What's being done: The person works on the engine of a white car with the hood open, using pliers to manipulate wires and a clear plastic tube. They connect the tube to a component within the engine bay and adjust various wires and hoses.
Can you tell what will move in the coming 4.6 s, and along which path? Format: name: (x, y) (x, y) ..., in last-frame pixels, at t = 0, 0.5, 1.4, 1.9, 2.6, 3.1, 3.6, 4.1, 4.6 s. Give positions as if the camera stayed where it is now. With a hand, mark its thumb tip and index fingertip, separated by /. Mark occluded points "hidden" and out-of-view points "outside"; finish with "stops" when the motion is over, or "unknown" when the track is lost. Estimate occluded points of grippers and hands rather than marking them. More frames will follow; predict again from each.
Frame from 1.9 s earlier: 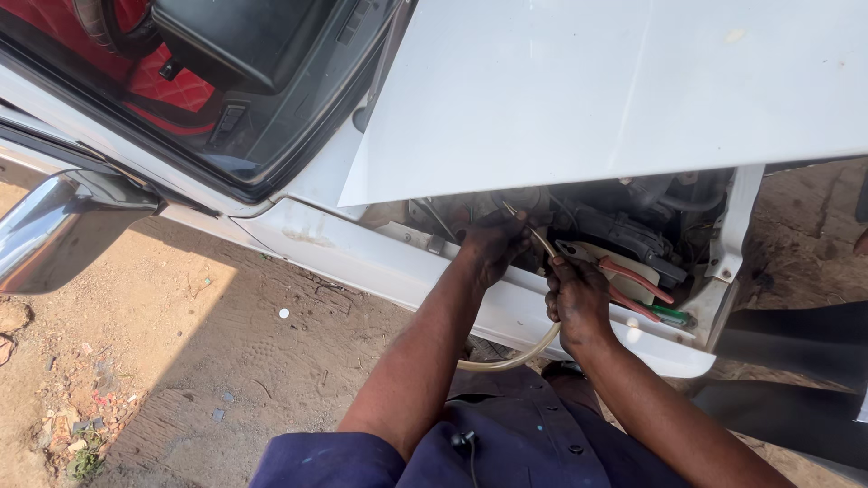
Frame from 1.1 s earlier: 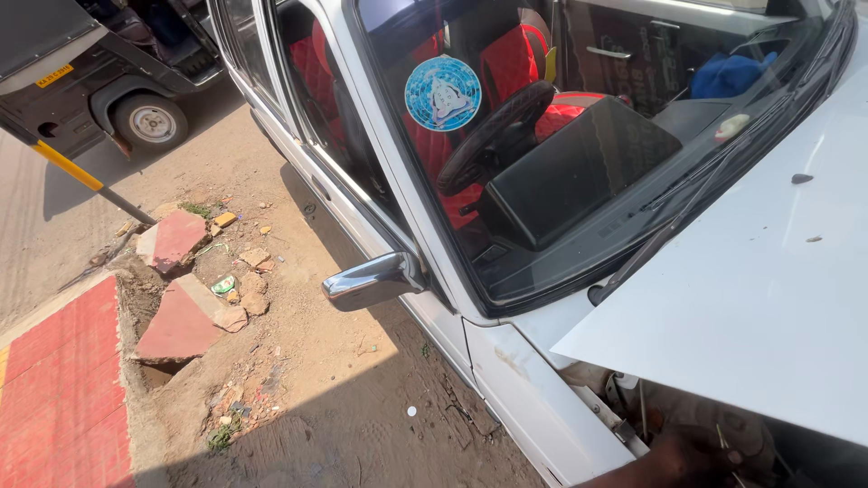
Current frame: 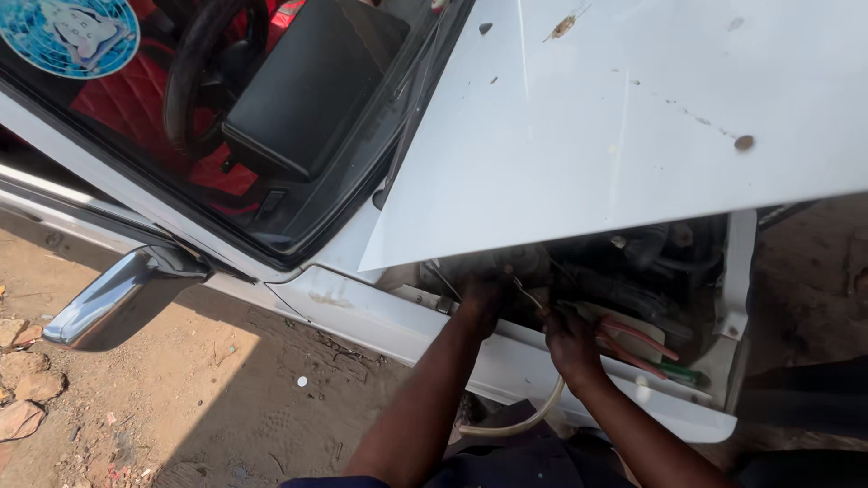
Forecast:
clear yellowish plastic tube: (560, 380) (564, 390) (569, 383) (562, 396) (550, 374) (559, 383) (562, 385) (555, 384) (578, 399)
left hand: (515, 275)/(516, 277) (531, 285)/(530, 290) (530, 287)/(532, 291) (529, 291)/(532, 294) (514, 279)/(519, 290) (519, 290)/(521, 293) (518, 292)/(522, 300) (512, 288)/(515, 298) (518, 297)/(515, 287)
right hand: (548, 314)/(541, 327) (554, 324)/(547, 334) (553, 318)/(548, 324) (544, 316)/(539, 323) (542, 324)/(527, 334) (540, 326)/(528, 338) (540, 323)/(529, 335) (539, 332)/(531, 344) (558, 341)/(550, 353)

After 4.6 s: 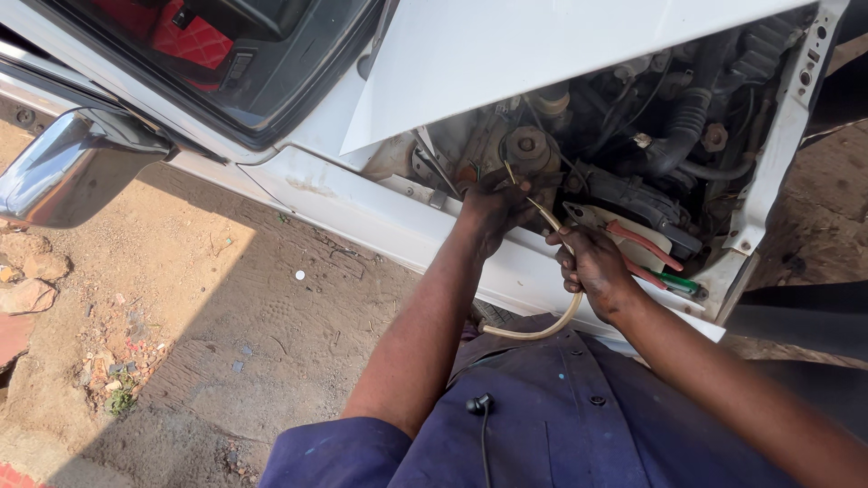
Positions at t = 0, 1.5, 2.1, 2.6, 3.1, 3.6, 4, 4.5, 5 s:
clear yellowish plastic tube: (578, 296) (588, 282) (584, 283) (578, 286) (575, 286) (570, 285) (568, 279) hidden hidden
red-handled pliers: (628, 245) (628, 245) (628, 245) (628, 245) (628, 245) (628, 245) (628, 245) (628, 245) (627, 228)
thin yellow wires: (517, 184) (537, 209) (537, 206) (534, 206) (534, 202) (535, 207) (525, 220) (507, 198) (500, 199)
left hand: (521, 185)/(519, 174) (529, 196)/(535, 194) (527, 201)/(523, 211) (518, 200)/(507, 210) (525, 188)/(522, 209) (530, 190)/(535, 197) (531, 199)/(533, 200) (516, 207)/(509, 212) (514, 212)/(501, 214)
right hand: (563, 234)/(552, 247) (548, 225)/(553, 227) (544, 228)/(546, 235) (540, 227)/(541, 240) (539, 227)/(539, 240) (546, 220)/(546, 230) (552, 222)/(553, 219) (568, 228)/(579, 215) (627, 247)/(636, 228)

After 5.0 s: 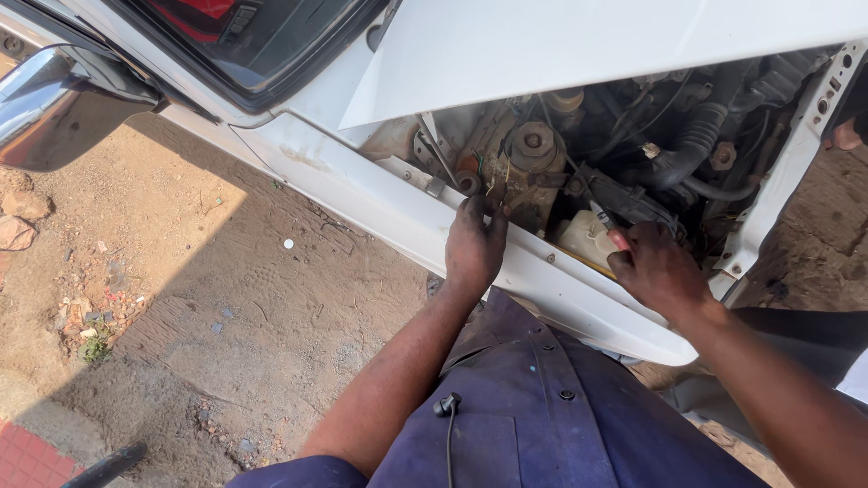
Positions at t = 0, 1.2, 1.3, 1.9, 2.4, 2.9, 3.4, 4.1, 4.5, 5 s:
clear yellowish plastic tube: hidden (442, 272) (442, 273) hidden hidden hidden (441, 262) hidden hidden (479, 290)
red-handled pliers: (618, 239) (527, 229) (525, 233) (531, 233) (541, 226) (532, 235) (528, 234) (529, 235) (541, 237) (581, 244)
left hand: (505, 209)/(492, 209) (501, 208)/(498, 204) (499, 207)/(496, 204) (510, 192)/(517, 202) (510, 199)/(517, 206) (508, 204)/(505, 209) (508, 212)/(501, 205) (500, 197)/(501, 202) (497, 198)/(496, 205) (501, 196)/(506, 205)
right hand: (616, 257)/(627, 239) (591, 246)/(589, 238) (587, 250)/(584, 239) (587, 242)/(576, 225) (593, 235)/(587, 230) (586, 232)/(583, 231) (585, 225)/(580, 231) (583, 238)/(568, 217) (586, 246)/(584, 235) (602, 271)/(607, 251)

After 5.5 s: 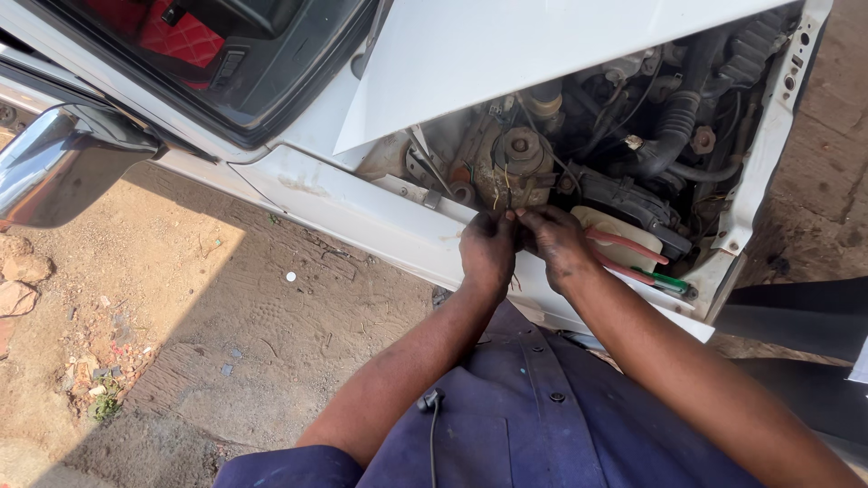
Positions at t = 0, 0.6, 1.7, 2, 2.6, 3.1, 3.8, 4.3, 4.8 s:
clear yellowish plastic tube: (508, 288) (542, 268) (599, 297) (600, 344) (605, 327) (562, 310) (586, 347) (574, 321) (599, 297)
thin yellow wires: (505, 201) (517, 188) (518, 214) (526, 219) (534, 224) (535, 221) (541, 227) (543, 229) (541, 218)
left hand: (510, 213)/(511, 220) (521, 229)/(512, 210) (518, 186)/(523, 186) (527, 204)/(534, 208) (549, 245)/(557, 245) (556, 237)/(558, 243) (564, 262)/(565, 253) (569, 259)/(566, 254) (577, 245)/(568, 245)
right hand: (524, 209)/(518, 215) (521, 201)/(524, 203) (590, 213)/(568, 228) (601, 303)/(596, 299) (568, 333)/(585, 307) (547, 309)/(564, 279) (568, 290)/(573, 287) (574, 300)/(585, 284) (590, 280)/(602, 268)

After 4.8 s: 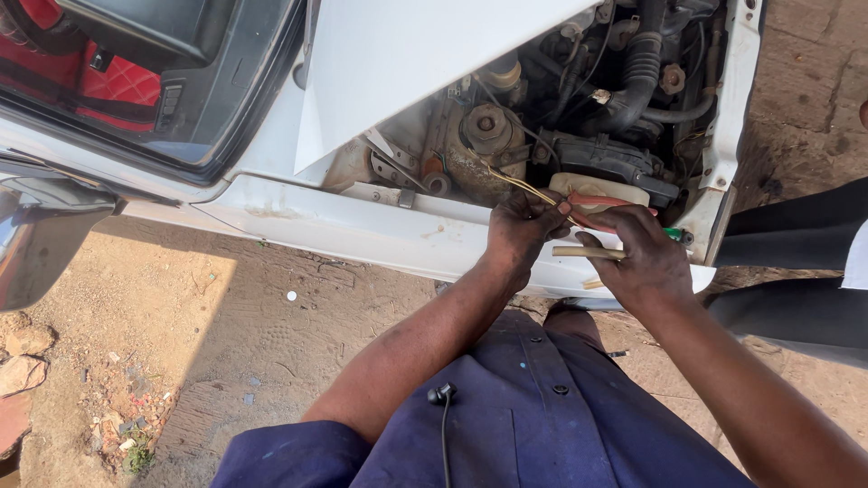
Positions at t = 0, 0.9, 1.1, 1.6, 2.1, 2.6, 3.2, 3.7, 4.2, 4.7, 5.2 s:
clear yellowish plastic tube: (597, 253) (615, 289) (594, 285) (660, 313) (651, 341) (627, 338) (593, 339) (579, 338) (569, 325) (573, 317) (561, 298)
thin yellow wires: (525, 186) (524, 179) (520, 178) (521, 192) (539, 200) (528, 195) (516, 206) (507, 180) (509, 178) (520, 189) (523, 185)
left hand: (567, 206)/(558, 208) (558, 196)/(555, 190) (555, 191)/(548, 188) (551, 207)/(539, 202) (579, 221)/(572, 214) (553, 202)/(564, 214) (500, 189)/(518, 193) (514, 179)/(523, 185) (510, 187)/(514, 194) (507, 185)/(518, 171) (496, 181)/(524, 168)
right hand: (585, 238)/(595, 224) (578, 221)/(586, 216) (578, 209)/(575, 216) (630, 232)/(618, 236) (627, 254)/(615, 255) (608, 260)/(608, 256) (569, 255)/(570, 254) (558, 245)/(561, 242) (553, 231)/(556, 225) (558, 225)/(560, 220) (550, 211)/(544, 212)

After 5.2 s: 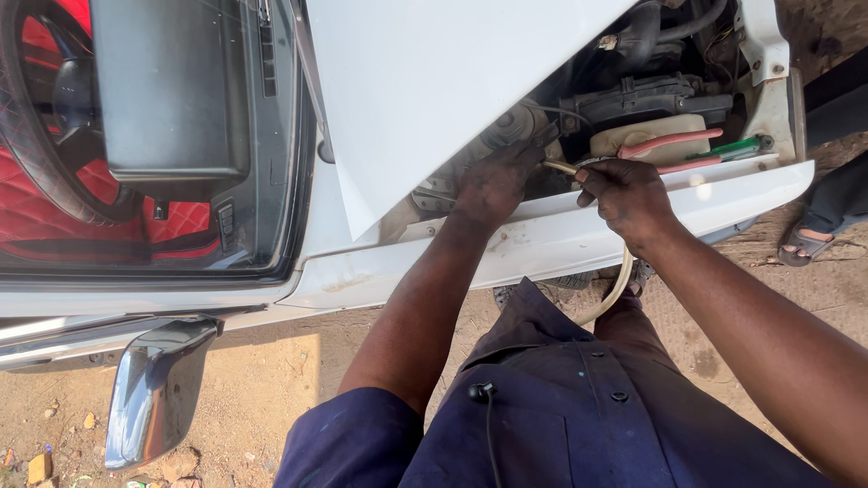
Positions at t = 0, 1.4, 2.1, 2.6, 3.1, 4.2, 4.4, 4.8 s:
clear yellowish plastic tube: (628, 258) (614, 246) (603, 246) (605, 256) (569, 270) (559, 246) (569, 243) (556, 242)
left hand: (517, 170)/(540, 147) (515, 151)/(526, 137) (527, 153)/(531, 147) (513, 144)/(514, 150) (518, 145)/(522, 149) (491, 77)/(491, 80) (486, 84)/(485, 88) (494, 87)/(489, 94)
right hand: (580, 176)/(576, 180) (573, 173)/(572, 185) (567, 175)/(564, 188) (566, 173)/(567, 177) (547, 182)/(551, 182) (551, 179)/(545, 189) (551, 170)/(548, 179) (547, 169)/(544, 162)

